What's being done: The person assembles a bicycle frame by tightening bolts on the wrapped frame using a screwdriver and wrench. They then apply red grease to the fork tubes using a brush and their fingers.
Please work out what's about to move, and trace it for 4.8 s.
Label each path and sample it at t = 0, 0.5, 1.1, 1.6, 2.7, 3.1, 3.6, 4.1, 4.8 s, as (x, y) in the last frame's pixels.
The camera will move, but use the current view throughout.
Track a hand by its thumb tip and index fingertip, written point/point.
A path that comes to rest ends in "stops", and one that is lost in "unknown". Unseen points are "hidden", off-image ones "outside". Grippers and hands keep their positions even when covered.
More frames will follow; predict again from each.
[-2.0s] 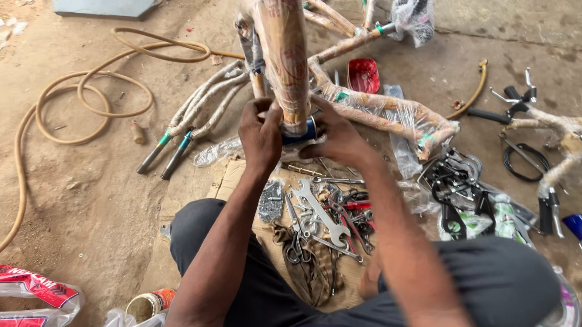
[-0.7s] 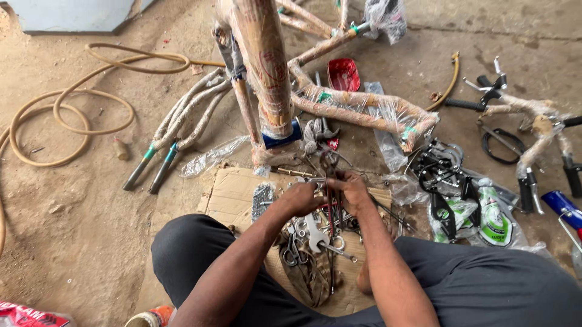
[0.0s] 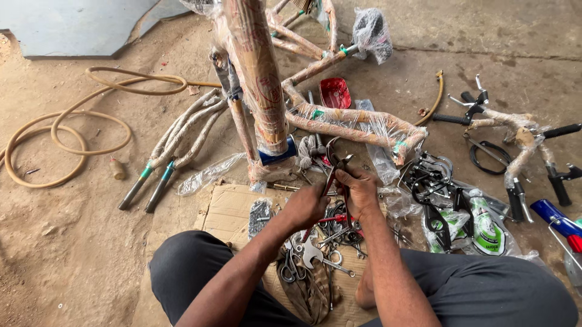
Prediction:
red-handled water pump pliers: (333, 177) (318, 195) (320, 180) (332, 197) (281, 174) (273, 179) (269, 176) (275, 167) (279, 181)
left hand: (327, 200)/(322, 192) (324, 205)/(330, 197) (322, 194)/(325, 182) (321, 199)/(321, 191) (270, 157)/(238, 122) (265, 160)/(235, 123) (262, 156)/(230, 122) (262, 153)/(238, 112) (261, 152)/(243, 114)
right hand: (339, 174)/(338, 172) (329, 177)/(317, 183) (335, 180)/(333, 170) (323, 185)/(318, 191) (305, 211)/(296, 173) (296, 218)/(291, 183) (283, 209)/(288, 187) (294, 210)/(281, 182) (285, 210)/(286, 186)

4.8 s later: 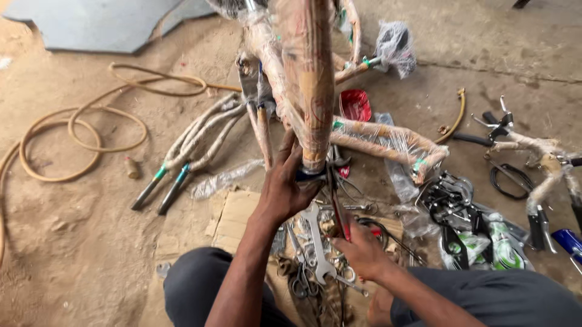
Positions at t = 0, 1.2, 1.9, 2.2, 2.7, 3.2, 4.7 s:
plastic-wrapped bicycle frame with blue bottom bracket: (307, 89) (298, 97) (300, 96) (301, 95) (300, 88) (306, 79) (304, 68)
red-handled water pump pliers: (339, 213) (362, 207) (357, 208) (357, 213) (322, 191) (330, 248) (335, 241)
left hand: (322, 181)/(308, 139) (305, 182)/(284, 142) (308, 174)/(286, 135) (309, 177)/(292, 132) (311, 172)/(304, 136) (324, 158)/(312, 134) (324, 145)/(316, 134)
right hand: (335, 242)/(335, 214) (338, 238)/(334, 224) (335, 227)/(334, 225) (354, 245)/(330, 216) (302, 188)/(306, 172) (331, 206)/(328, 218) (326, 148)/(329, 144)

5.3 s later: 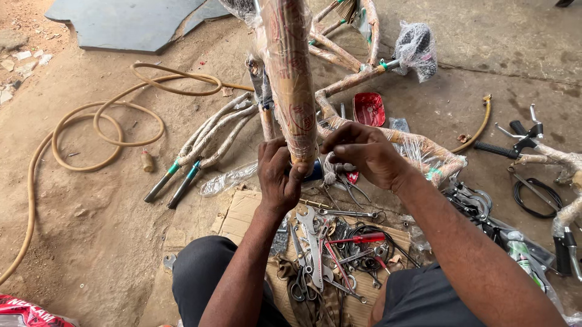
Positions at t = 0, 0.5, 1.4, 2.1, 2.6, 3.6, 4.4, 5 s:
plastic-wrapped bicycle frame with blue bottom bracket: (293, 86) (293, 90) (291, 93) (288, 85) (294, 96) (292, 102) (290, 103) (289, 111)
small dark metal pliers: (351, 190) (351, 190) (351, 190) (351, 190) (351, 190) hidden hidden (376, 141)
left hand: (303, 162)/(301, 149) (303, 165)/(300, 151) (303, 163)/(299, 149) (298, 156)/(296, 144) (325, 162)/(295, 137) (322, 169)/(294, 137) (317, 168)/(293, 139) (320, 189)/(292, 155)
right hand: (333, 150)/(329, 151) (320, 154)/(313, 170) (328, 187)/(322, 173) (314, 161)/(315, 161) (322, 216)/(330, 208) (388, 173)/(384, 177) (317, 192)/(321, 192) (373, 169)/(366, 154)

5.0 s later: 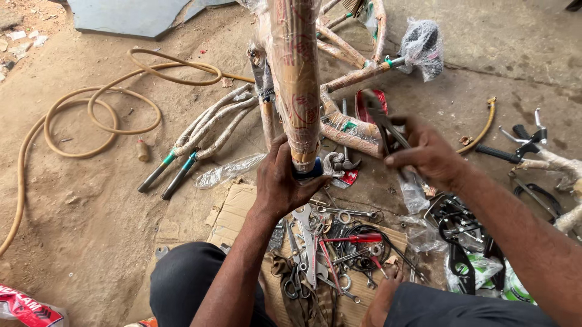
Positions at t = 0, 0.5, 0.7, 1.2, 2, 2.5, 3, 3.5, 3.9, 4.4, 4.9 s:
plastic-wrapped bicycle frame with blue bottom bracket: (298, 89) (300, 86) (302, 88) (311, 84) (309, 83) (305, 75) (298, 81) (291, 98) (286, 123) (285, 118) (285, 95)
red-handled water pump pliers: (326, 256) (326, 256) (326, 256) (326, 256) (326, 256) (326, 256) (326, 256) (326, 256) (326, 256) (317, 247) (354, 226)
small dark metal pliers: (388, 132) (363, 167) (359, 166) (362, 157) (358, 155) (354, 154) (350, 164) (357, 151) (333, 214) stops
left hand: (329, 178)/(300, 139) (331, 176)/(303, 140) (332, 176)/(304, 138) (339, 168)/(312, 133) (339, 168)/(310, 130) (333, 171)/(306, 132) (327, 176)/(299, 137) (323, 170)/(297, 139) (318, 180)/(285, 146) (296, 193)/(256, 167) (318, 214)/(318, 218)
right hand: (387, 159)/(380, 143) (392, 186)/(368, 159) (387, 180)/(362, 154) (388, 170)/(360, 150) (381, 155)/(363, 141) (380, 137)/(368, 129) (386, 176)/(361, 161) (349, 167)/(360, 152) (330, 217)/(338, 218) (301, 245)/(310, 239) (345, 222)/(344, 230)

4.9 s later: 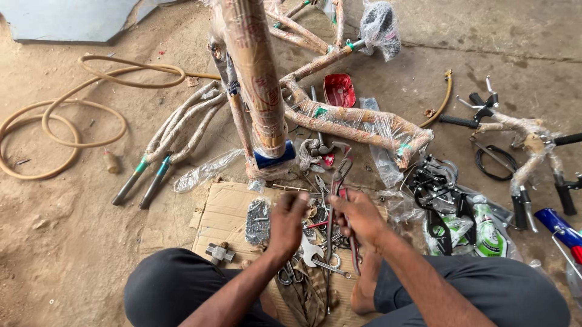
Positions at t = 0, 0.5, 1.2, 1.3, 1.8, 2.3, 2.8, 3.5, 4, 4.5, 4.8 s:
plastic-wrapped bicycle frame with blue bottom bracket: (257, 80) (257, 80) (257, 80) (257, 80) (257, 80) (256, 70) (257, 68) (253, 65) stops
red-handled water pump pliers: (340, 204) (338, 197) (325, 209) (322, 206) (316, 201) (318, 197) (311, 192) (302, 181) (310, 189) (322, 193) (317, 192)
left hand: (304, 194)/(305, 199) (322, 183)/(322, 191) (319, 189)/(323, 188) (313, 184)/(320, 186) (286, 175)/(288, 169) (286, 160)/(254, 124) (272, 147)/(256, 118) (280, 154)/(256, 124) (277, 148)/(257, 120) (279, 145)/(253, 114) (281, 143)/(255, 112)
right hand: (331, 198)/(331, 206) (330, 200)/(329, 201) (310, 244)/(306, 243) (312, 251)/(306, 250) (308, 237)/(305, 217) (309, 232)/(316, 193) (283, 213)/(286, 198) (285, 185)/(283, 172) (291, 198)/(291, 185) (305, 214)/(307, 202) (300, 208)/(299, 198)

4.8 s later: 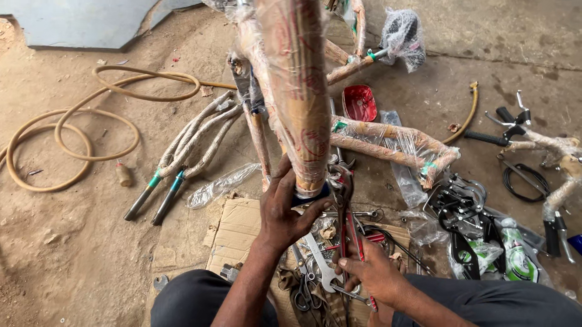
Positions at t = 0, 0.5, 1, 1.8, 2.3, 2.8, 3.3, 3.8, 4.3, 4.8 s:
red-handled water pump pliers: (349, 227) (353, 239) (338, 222) (354, 234) (347, 229) (343, 235) (352, 236) (348, 238) (336, 209) (339, 222)
left hand: (331, 200)/(304, 165) (339, 206)/(312, 171) (332, 210)/(303, 169) (325, 209)/(299, 171) (327, 205)/(299, 168) (323, 207)/(297, 170) (324, 207)/(298, 171) (323, 208)/(298, 172) (318, 204)/(299, 172) (314, 200)/(291, 166)
right hand: (341, 260)/(337, 244) (349, 280)/(354, 226) (329, 232)/(329, 209) (357, 283)/(355, 242) (342, 266)/(338, 234) (330, 259)/(329, 236) (352, 282)/(348, 241) (340, 269)/(339, 236) (319, 223)/(321, 213) (325, 233)/(323, 234)

